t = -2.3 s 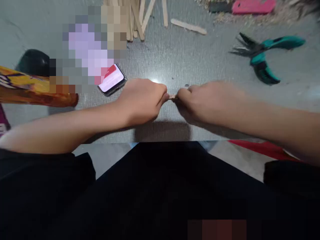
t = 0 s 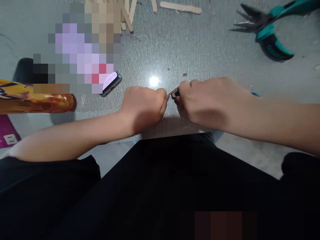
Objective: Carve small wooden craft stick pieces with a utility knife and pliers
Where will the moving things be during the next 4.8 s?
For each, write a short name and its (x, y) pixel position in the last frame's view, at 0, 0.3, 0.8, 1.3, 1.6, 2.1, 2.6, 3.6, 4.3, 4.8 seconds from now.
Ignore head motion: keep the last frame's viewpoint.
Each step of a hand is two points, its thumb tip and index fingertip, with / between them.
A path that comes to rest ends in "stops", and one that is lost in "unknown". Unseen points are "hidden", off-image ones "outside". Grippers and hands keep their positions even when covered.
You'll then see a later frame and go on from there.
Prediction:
wooden craft stick: (170, 92) (170, 91) (169, 91) (162, 73) (169, 90) (177, 105) (178, 101) (178, 94) stops
blue and black utility knife: (175, 95) (174, 94) (173, 93) (179, 99) (190, 88) (193, 85) (196, 84) (223, 110) (261, 113) (248, 124)
left hand: (165, 96)/(157, 103) (165, 98)/(159, 103) (165, 95)/(159, 101) (158, 78)/(151, 86) (167, 98)/(162, 90) (171, 105)/(160, 104) (162, 103)/(160, 109) (167, 102)/(165, 107) (160, 110)/(169, 106) unknown
right hand: (179, 98)/(185, 102) (182, 99)/(184, 101) (181, 98)/(180, 98) (178, 102)/(185, 101) (190, 92)/(192, 95) (193, 88)/(203, 100) (195, 87)/(203, 100) (184, 93)/(202, 113) (196, 99)/(205, 114) (188, 100)/(201, 107)

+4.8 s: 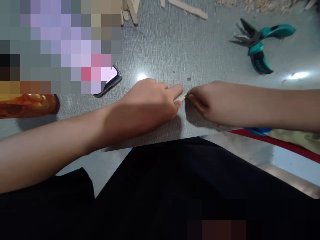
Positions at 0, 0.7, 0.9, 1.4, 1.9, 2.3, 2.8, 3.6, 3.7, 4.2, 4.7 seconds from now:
wooden craft stick: (181, 98) (183, 96) (183, 96) (181, 98) (177, 97) (176, 74) (176, 67) (177, 68) (178, 67) (175, 67) (175, 73)
blue and black utility knife: (245, 129) (187, 98) (186, 98) (247, 136) (216, 104) (190, 77) (204, 83) (191, 89) (191, 87) (203, 72) (193, 88)
right hand: (188, 104)/(202, 112) (185, 101)/(188, 111) (185, 103)/(188, 111) (197, 110)/(201, 118) unknown

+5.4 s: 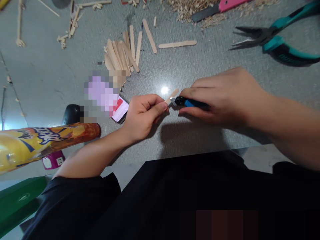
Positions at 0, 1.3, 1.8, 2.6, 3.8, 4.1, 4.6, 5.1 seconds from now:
wooden craft stick: (169, 101) (168, 99) (168, 101) (171, 101) (168, 95) (170, 97) (174, 106) (171, 99)
blue and black utility knife: (197, 104) (200, 99) (207, 126) (214, 125) (215, 117) (210, 112) (205, 103) (207, 102)
left hand: (178, 103)/(167, 115) (178, 102)/(166, 114) (177, 106)/(167, 116) (180, 105)/(171, 113) (178, 101)/(171, 109) (176, 104)/(170, 106) (172, 107)/(174, 108) (174, 100)/(167, 111)
right hand: (181, 108)/(181, 100) (181, 102)/(188, 111) (170, 96)/(176, 110) (176, 101)/(176, 111) (180, 92)/(182, 109) (177, 87)/(181, 102) (169, 100)/(189, 105) (186, 81)/(191, 99)

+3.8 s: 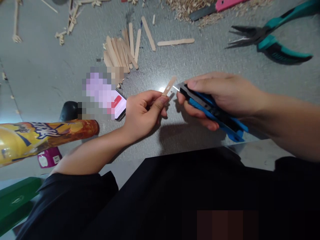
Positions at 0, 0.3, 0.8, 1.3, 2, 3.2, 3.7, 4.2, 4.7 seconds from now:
wooden craft stick: (166, 91) (168, 93) (172, 101) (169, 95) (170, 96) (169, 97) (169, 98) (170, 99) (171, 95)
blue and black utility knife: (212, 111) (207, 106) (203, 97) (204, 96) (186, 100) (206, 128) (207, 127) (210, 127) (208, 121)
left hand: (176, 96)/(170, 105) (174, 99)/(168, 102) (170, 102)/(172, 104) (172, 96)/(165, 107) (168, 100)/(164, 109) (170, 101)/(164, 111) (173, 102)/(163, 113) (175, 104)/(163, 114) (173, 100)/(164, 109)
right hand: (178, 87)/(180, 104) (175, 82)/(179, 97) (167, 95)/(187, 99) (184, 75)/(189, 94) (176, 104)/(182, 107) (168, 94)/(167, 107) (167, 100)/(164, 109) (172, 102)/(168, 111) (165, 97)/(170, 111)

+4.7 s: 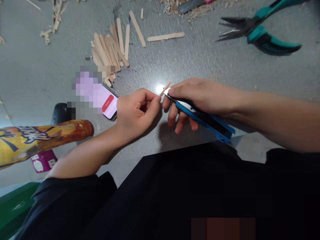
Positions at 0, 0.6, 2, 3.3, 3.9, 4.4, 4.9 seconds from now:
blue and black utility knife: (201, 117) (204, 124) (207, 120) (203, 123) (203, 122) (198, 115) (186, 95)
left hand: (165, 97)/(157, 107) (169, 103)/(164, 111) (169, 96)/(162, 108) (166, 102)/(161, 112) (172, 95)/(164, 107) (168, 94)/(162, 106) (165, 99)/(161, 109)
right hand: (157, 94)/(163, 109) (161, 96)/(170, 109) (164, 95)/(172, 107) (159, 96)/(169, 109) (162, 89)/(171, 105) (163, 88)/(172, 103) (166, 98)/(174, 97)

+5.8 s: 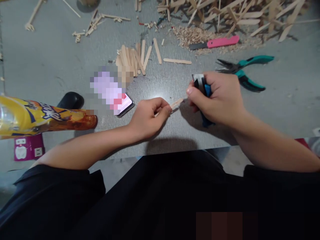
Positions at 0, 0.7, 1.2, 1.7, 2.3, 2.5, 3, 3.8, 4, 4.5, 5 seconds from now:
wooden craft stick: (174, 105) (172, 100) (174, 96) (167, 93) (155, 90) (155, 93) (159, 94) (166, 96) (168, 97) (173, 103) (175, 98)
blue and black utility knife: (203, 97) (194, 79) (207, 82) stops
teal-handled pliers: (241, 69) (241, 69) (246, 67) (257, 62) (181, 82) (177, 84) (177, 87) (182, 98) (183, 99) (187, 96) (189, 94)
left hand: (170, 107)/(167, 115) (168, 102)/(165, 110) (174, 101)/(170, 107) (178, 101)/(168, 101) (166, 93)/(159, 99) (167, 95)/(158, 100) (177, 94)/(161, 102) (158, 67)/(151, 84) (164, 70)/(153, 84) (165, 78)/(158, 93) (164, 79)/(153, 94)
right hand: (185, 90)/(192, 97) (186, 82)/(186, 78) (232, 68)/(235, 60) (236, 72)/(243, 56) (185, 91)/(179, 73) (183, 92)/(175, 75) (181, 94)/(173, 76) (179, 103)/(178, 93) (180, 104)/(180, 95) (182, 103)/(181, 95) (185, 100)/(183, 94)

